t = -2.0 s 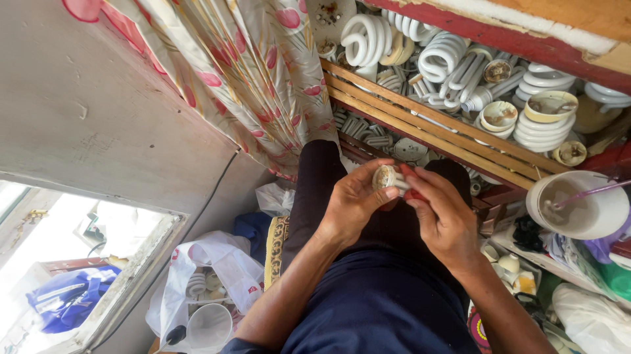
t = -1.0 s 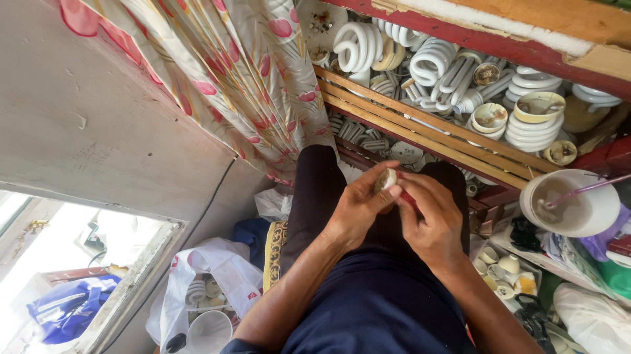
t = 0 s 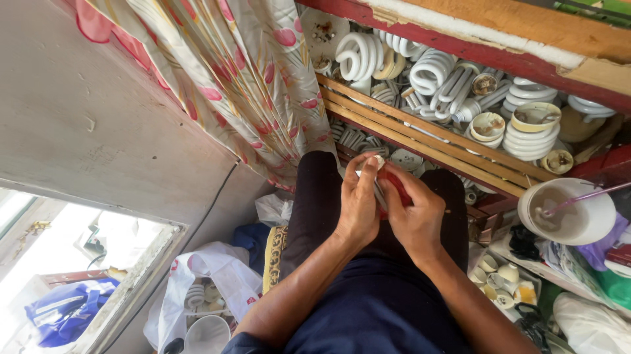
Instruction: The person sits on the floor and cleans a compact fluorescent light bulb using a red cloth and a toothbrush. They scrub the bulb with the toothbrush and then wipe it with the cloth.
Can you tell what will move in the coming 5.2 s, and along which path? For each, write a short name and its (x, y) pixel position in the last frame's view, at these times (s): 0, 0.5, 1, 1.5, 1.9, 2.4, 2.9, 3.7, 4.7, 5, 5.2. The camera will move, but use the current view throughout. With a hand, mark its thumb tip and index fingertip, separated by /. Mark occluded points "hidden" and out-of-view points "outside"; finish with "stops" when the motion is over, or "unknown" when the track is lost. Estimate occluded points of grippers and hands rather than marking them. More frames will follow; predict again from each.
white U-tube fluorescent bulb: (377, 177) (377, 169) (364, 161) (391, 170) (375, 150) (380, 177) (371, 171) (376, 160) (381, 174) (377, 178) (380, 173)
red cloth: (395, 188) (391, 199) (388, 175) (392, 186) (395, 194) (411, 174) (405, 174) (386, 172) (390, 156) (385, 165) (401, 166)
left hand: (372, 158)/(374, 156) (373, 135)/(371, 141) (375, 134)/(375, 139) (380, 134)/(402, 133) (373, 110)/(387, 113) (409, 168)/(394, 152) (396, 157)/(382, 148) (365, 129)/(388, 145) (372, 136)/(386, 149) (372, 141)/(374, 152) (365, 131)/(380, 145)
right hand: (381, 178)/(384, 164) (385, 195)/(389, 177) (383, 174)/(384, 158) (434, 149)/(423, 138) (415, 161)/(400, 163) (422, 159)/(419, 148) (417, 171)/(417, 166) (375, 182)/(378, 174) (387, 156)/(387, 154) (389, 167)/(383, 168) (400, 156)/(406, 150)

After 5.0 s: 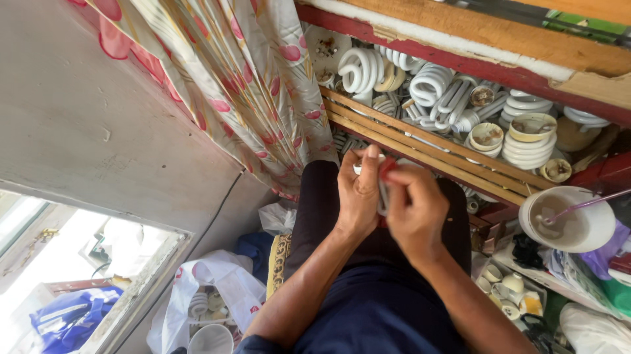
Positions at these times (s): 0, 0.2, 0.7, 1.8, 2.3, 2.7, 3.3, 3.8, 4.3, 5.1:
white U-tube fluorescent bulb: (380, 185) (382, 180) (383, 192) (384, 187) (369, 175) (388, 188) (375, 183) (379, 193) (382, 203) (376, 184)
red cloth: (387, 172) (403, 173) (398, 175) (395, 184) (383, 218) (403, 203) (387, 217) (391, 215) (380, 179) (384, 207)
left hand: (375, 149)/(377, 160) (368, 140)/(383, 153) (369, 143)/(398, 157) (383, 149)/(385, 154) (354, 140)/(363, 145) (368, 151)/(389, 164) (363, 144)/(378, 157) (370, 151)/(387, 166) (369, 150)/(393, 165) (359, 140)/(384, 156)
right hand: (391, 174)/(386, 175) (402, 163)/(408, 157) (401, 170)/(396, 170) (393, 175)/(390, 171) (385, 225)/(380, 221) (401, 192)/(405, 185) (387, 205)/(383, 202) (386, 200)/(386, 196) (381, 180)/(376, 178) (389, 201)/(382, 193)

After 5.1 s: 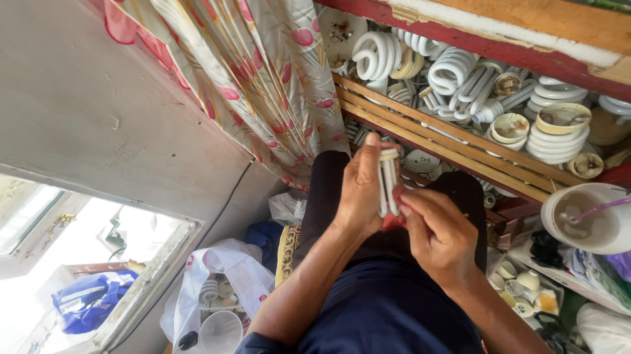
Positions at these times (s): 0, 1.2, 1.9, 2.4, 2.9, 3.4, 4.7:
white U-tube fluorescent bulb: (388, 182) (381, 187) (395, 174) (383, 168) (393, 172) (383, 167) (385, 173)
red cloth: (396, 206) (427, 201) (413, 201) (405, 184) (420, 194) (408, 191) (407, 196)
left hand: (372, 135)/(398, 152) (381, 133)/(405, 156) (393, 157)/(400, 160) (389, 145)/(392, 143) (403, 157)/(406, 154) (391, 146)/(395, 145) (385, 141)/(386, 143)
right hand: (402, 200)/(395, 192) (431, 207)/(427, 188) (415, 205)/(410, 192) (404, 176)/(408, 176) (417, 187)/(427, 188) (402, 179)/(413, 167) (396, 189)/(398, 184)

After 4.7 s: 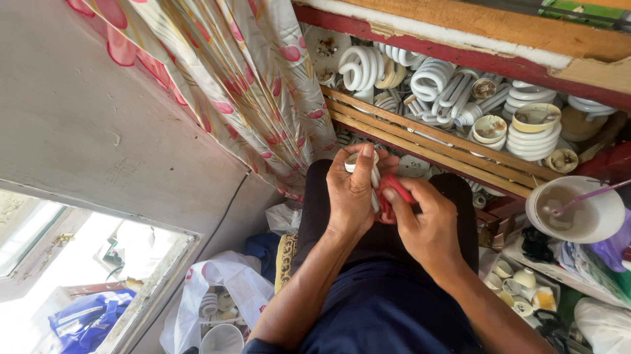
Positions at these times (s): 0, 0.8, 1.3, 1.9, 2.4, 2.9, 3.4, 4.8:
white U-tube fluorescent bulb: (373, 175) (364, 164) (381, 167) (372, 171) (394, 193) (385, 189) (385, 190) (384, 183)
red cloth: (393, 195) (391, 186) (403, 204) (399, 214) (413, 176) (408, 172) (411, 171) (403, 178)
left hand: (370, 144)/(372, 147) (378, 141)/(368, 149) (382, 144)/(384, 145) (356, 135)/(372, 142) (388, 153)/(401, 160) (378, 149)/(391, 167) (381, 150)/(393, 166) (371, 144)/(386, 156)
right hand: (383, 188)/(385, 184) (384, 176)/(383, 177) (394, 194)/(396, 192) (392, 209)/(397, 204) (407, 171)/(415, 174) (399, 163)/(403, 171) (408, 161)/(412, 167) (395, 171)/(401, 171)

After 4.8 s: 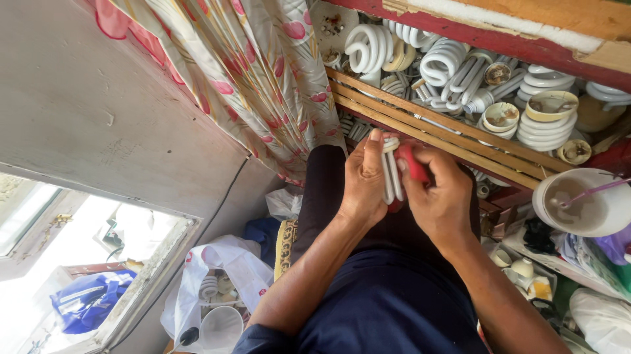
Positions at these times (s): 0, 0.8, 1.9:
red cloth: (411, 166) (400, 167) (418, 198)
left hand: (379, 130)/(393, 142) (377, 135)/(384, 150) (364, 119)/(396, 129)
right hand: (403, 158)/(409, 158) (397, 157)/(399, 153) (417, 180)/(422, 180)

